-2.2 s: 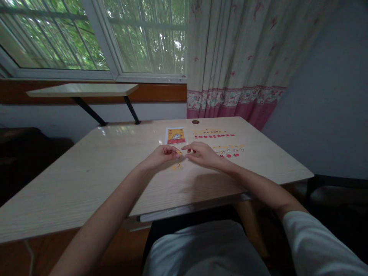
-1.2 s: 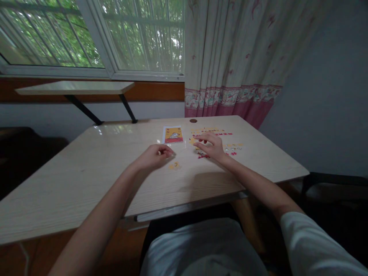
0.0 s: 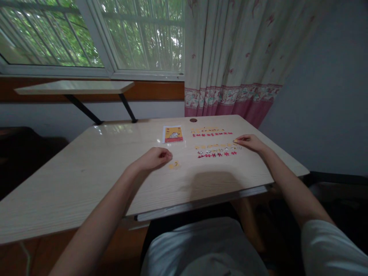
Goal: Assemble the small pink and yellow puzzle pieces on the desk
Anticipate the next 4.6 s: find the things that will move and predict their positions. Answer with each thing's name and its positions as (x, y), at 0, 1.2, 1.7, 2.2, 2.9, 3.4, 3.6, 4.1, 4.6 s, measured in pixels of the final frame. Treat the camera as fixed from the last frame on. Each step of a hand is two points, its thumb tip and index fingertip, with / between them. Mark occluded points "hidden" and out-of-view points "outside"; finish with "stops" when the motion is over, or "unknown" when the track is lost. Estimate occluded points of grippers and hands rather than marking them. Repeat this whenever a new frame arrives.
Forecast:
yellow puzzle piece: (171, 166) (171, 166) (171, 166) (171, 166) (170, 168) (178, 159) (179, 153) (180, 152) (191, 143)
left hand: (171, 159)/(170, 160) (170, 170)/(172, 165) (169, 169)/(169, 167) (168, 169)/(170, 166) (169, 171)/(166, 168) (178, 163)/(174, 160) (179, 154)/(175, 152) (179, 154)/(176, 150) (172, 157)/(174, 158)
right hand: (236, 142)/(236, 141) (236, 139)/(235, 139) (189, 162)/(187, 162) (182, 168)/(181, 167) (183, 164)/(182, 165) (185, 159)/(183, 159) (184, 157)/(182, 152) (183, 156)/(181, 150) (193, 145)/(190, 139)

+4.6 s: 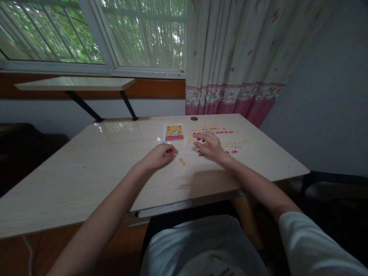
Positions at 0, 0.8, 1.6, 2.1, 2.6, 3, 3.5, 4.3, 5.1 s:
yellow puzzle piece with dark marking: (181, 159) (181, 159) (181, 160) (179, 160) (182, 153) (183, 151) (194, 141) (244, 141) (237, 142)
left hand: (173, 155)/(175, 156) (175, 156)/(176, 159) (179, 160)/(183, 158) (178, 161)/(177, 161) (183, 155)/(176, 154) (183, 156)/(178, 152) (180, 160)/(178, 161) (178, 161)/(178, 164) (179, 161)/(178, 164)
right hand: (194, 143)/(191, 137) (197, 144)/(197, 141) (187, 156)/(188, 155) (186, 158)/(186, 158) (184, 158)/(182, 153) (187, 152)/(185, 149) (196, 142)/(194, 138) (247, 140)/(246, 139) (239, 143)/(239, 142)

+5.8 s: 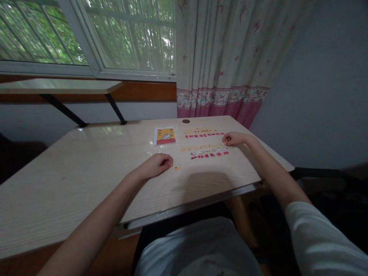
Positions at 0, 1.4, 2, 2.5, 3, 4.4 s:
left hand: (171, 165)/(170, 168) (171, 165)/(170, 168) (171, 165)/(170, 168) (171, 165)/(170, 168) (173, 165)/(171, 168) (182, 165)/(177, 163)
right hand: (227, 146)/(225, 144) (242, 142)/(240, 143) (237, 145)/(230, 145) (237, 145)/(232, 145) (244, 144)/(239, 143) (187, 159)/(182, 158)

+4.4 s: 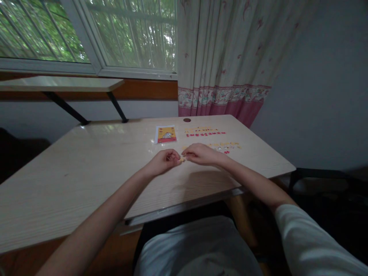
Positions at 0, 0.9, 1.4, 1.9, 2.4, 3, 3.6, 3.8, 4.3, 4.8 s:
yellow puzzle piece with red dot: (182, 160) (181, 156) (178, 160) (191, 154) (188, 155) hidden hidden hidden hidden hidden
left hand: (183, 163)/(178, 162) (180, 158)/(176, 153) (179, 157)/(175, 150) (173, 149)/(168, 148) (173, 150)/(169, 149) (164, 149)/(162, 151) (160, 148)/(161, 142) stops
right hand: (187, 158)/(183, 156) (181, 159)/(181, 156) (180, 163)/(179, 157) (190, 152)/(189, 148) (188, 155)/(188, 153) (186, 165)/(187, 165) (187, 163)/(188, 164) (187, 162)/(188, 163) (188, 160)/(189, 161) (189, 158)/(190, 161)

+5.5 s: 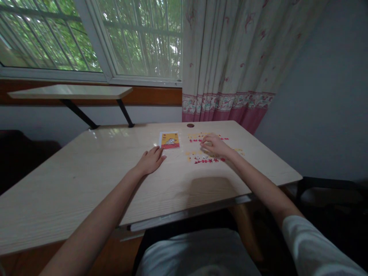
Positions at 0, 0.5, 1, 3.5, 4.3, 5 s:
yellow puzzle piece with dark spot: hidden hidden (210, 135) hidden (207, 135) (188, 138)
left hand: (164, 156)/(163, 149) (164, 155)/(162, 148) (164, 154)/(163, 148) (165, 154)/(164, 146) (165, 154)/(165, 146) (172, 151)/(173, 148)
right hand: (202, 145)/(201, 146) (220, 135)/(218, 134) (213, 136)/(211, 135) unknown

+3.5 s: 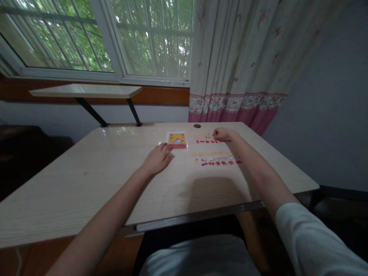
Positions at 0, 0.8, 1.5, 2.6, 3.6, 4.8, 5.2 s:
yellow puzzle piece with dark spot: hidden (215, 137) (196, 139) (180, 152) (183, 155) (190, 147) (187, 151)
left hand: (172, 154)/(172, 146) (172, 154)/(172, 146) (180, 151)/(181, 148) (180, 151)/(178, 154) (183, 152)/(181, 156) (166, 150)/(167, 152) (167, 150)/(168, 153)

